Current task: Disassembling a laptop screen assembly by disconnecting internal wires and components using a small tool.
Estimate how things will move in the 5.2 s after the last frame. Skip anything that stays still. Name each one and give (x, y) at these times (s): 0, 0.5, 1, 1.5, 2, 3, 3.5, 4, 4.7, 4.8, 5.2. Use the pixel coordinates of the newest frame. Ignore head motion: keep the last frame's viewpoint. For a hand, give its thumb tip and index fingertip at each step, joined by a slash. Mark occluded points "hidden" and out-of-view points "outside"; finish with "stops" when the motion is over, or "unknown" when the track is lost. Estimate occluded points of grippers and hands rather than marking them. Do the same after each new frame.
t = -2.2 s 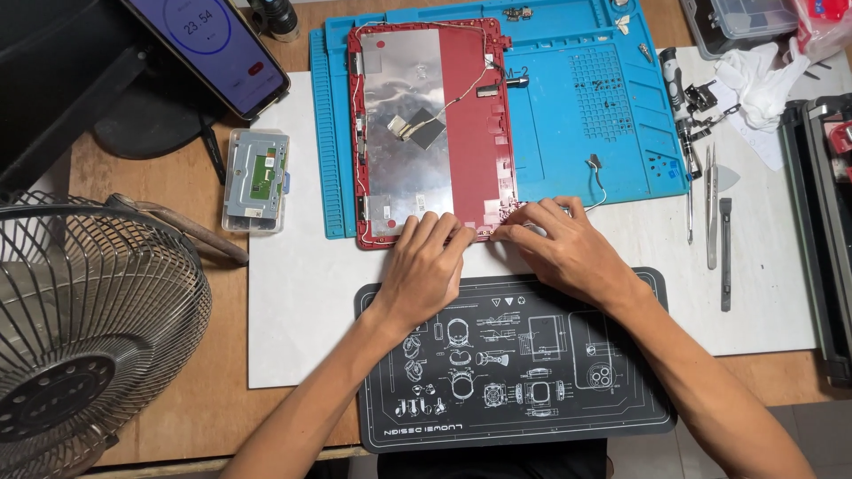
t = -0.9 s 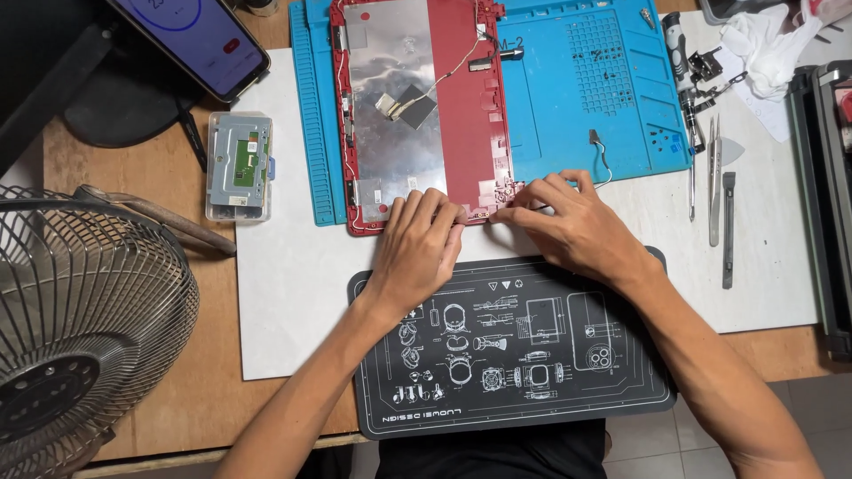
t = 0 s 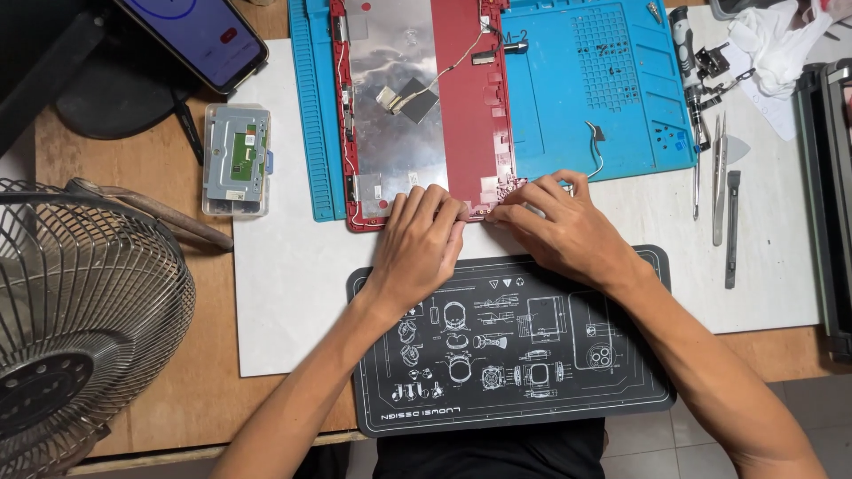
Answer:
black flat pry tool: (732, 229) (732, 229) (717, 188) (758, 222) (604, 148) (521, 226) (517, 226) (515, 222) (506, 224) stops
thin black and white antenna wires: (595, 170) (605, 169) (600, 188) (600, 188) (600, 188) (599, 171) stops
left hand: (457, 220)/(460, 221) (458, 222)/(461, 221) (478, 221)/(478, 214) (498, 224)/(506, 207) (478, 223)/(480, 207) (475, 217)/(471, 216) (475, 217)/(466, 218) (474, 218)/(467, 219) (466, 222)/(468, 222) (468, 218)/(466, 223) (472, 224)/(468, 224)
right hand: (506, 218)/(501, 218) (502, 221)/(501, 216) (699, 180)/(704, 157) (759, 254)/(764, 239) (558, 167)/(556, 155) (512, 217)/(509, 208) (512, 221)/(509, 212) (514, 214)/(513, 209) (508, 217)/(509, 209) stops

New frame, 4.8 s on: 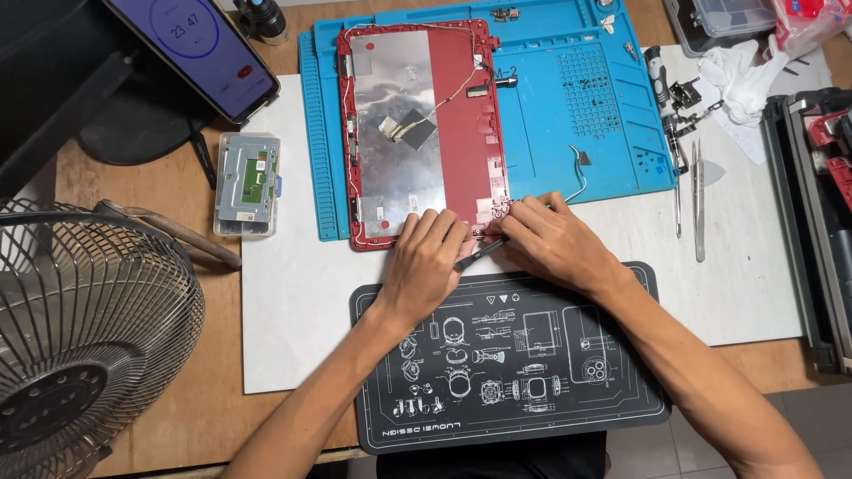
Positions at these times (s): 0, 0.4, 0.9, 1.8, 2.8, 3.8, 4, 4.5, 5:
black flat pry tool: (497, 245) (494, 245) (491, 238) (498, 226) (494, 239) (501, 245) stops

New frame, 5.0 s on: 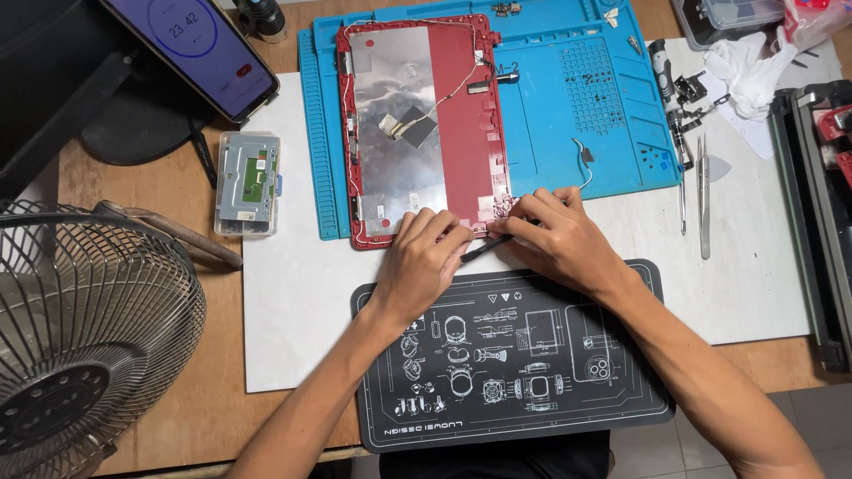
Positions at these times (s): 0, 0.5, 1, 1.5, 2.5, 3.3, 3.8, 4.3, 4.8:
black flat pry tool: (506, 238) (564, 208) (586, 202) (574, 210) (574, 211) (570, 210) (568, 211) (543, 223) (534, 232)
thin black and white antenna wires: (587, 181) (532, 217) stops
right hand: (512, 233)/(503, 230) (560, 211)/(534, 201) (561, 203)/(541, 204) (546, 208)/(534, 211) (546, 211)/(535, 214) (543, 201)/(529, 198) (540, 200)/(527, 198) (510, 227)/(513, 228) (501, 231)/(509, 234)

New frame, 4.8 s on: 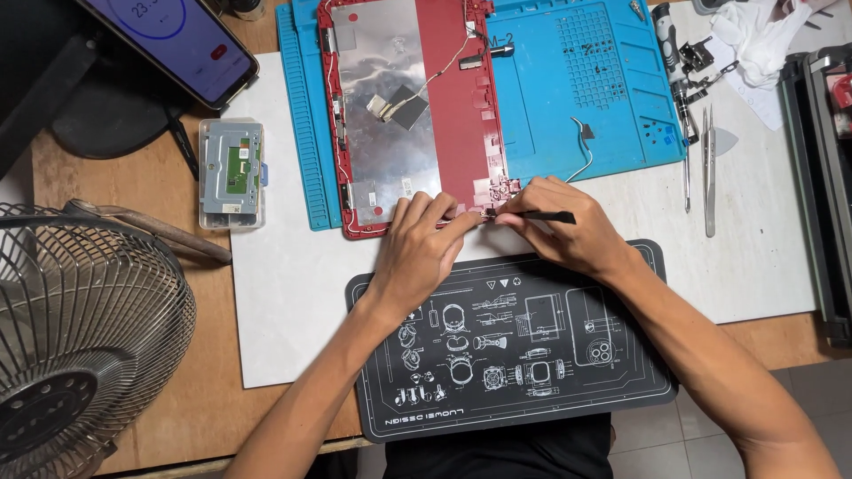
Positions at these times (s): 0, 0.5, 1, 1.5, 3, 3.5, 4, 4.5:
black flat pry tool: (532, 216) (566, 203) (551, 199) (550, 204) (537, 202) stops
thin black and white antenna wires: (583, 168) (589, 155) (581, 133) (576, 130) (565, 147) (563, 147) (568, 145) (570, 141)
right hand: (498, 215)/(506, 218) (529, 193)/(529, 189) (522, 204)/(529, 196) (537, 196)/(536, 196) (517, 206)/(518, 203) (515, 214)/(518, 213) (519, 205)/(521, 202) (514, 202)/(518, 198)

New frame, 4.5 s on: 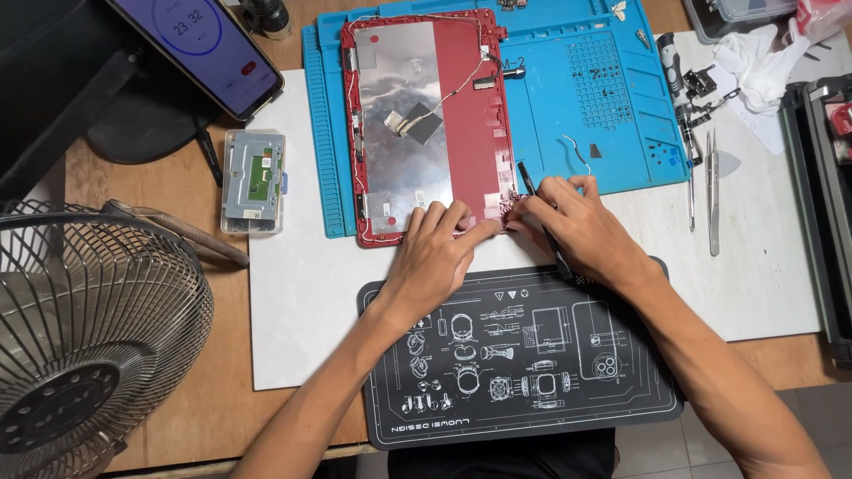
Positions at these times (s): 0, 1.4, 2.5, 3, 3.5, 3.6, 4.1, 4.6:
black flat pry tool: (543, 220) (539, 216) (576, 224) (572, 222) (552, 221) (553, 223) (595, 211) (570, 206)
left hand: (468, 240)/(497, 228) (467, 240)/(495, 229) (469, 240)/(495, 229) (468, 241)/(495, 230) (471, 236)/(482, 235) (472, 237)/(479, 235) (469, 235)/(476, 231) (449, 238)/(464, 232)
right hand: (523, 216)/(527, 211) (508, 219)/(513, 206) (534, 208)/(528, 206) (531, 214)/(524, 211) (519, 224)/(520, 223) (518, 227)/(520, 226) (555, 196)/(551, 195) (530, 198)/(535, 194)

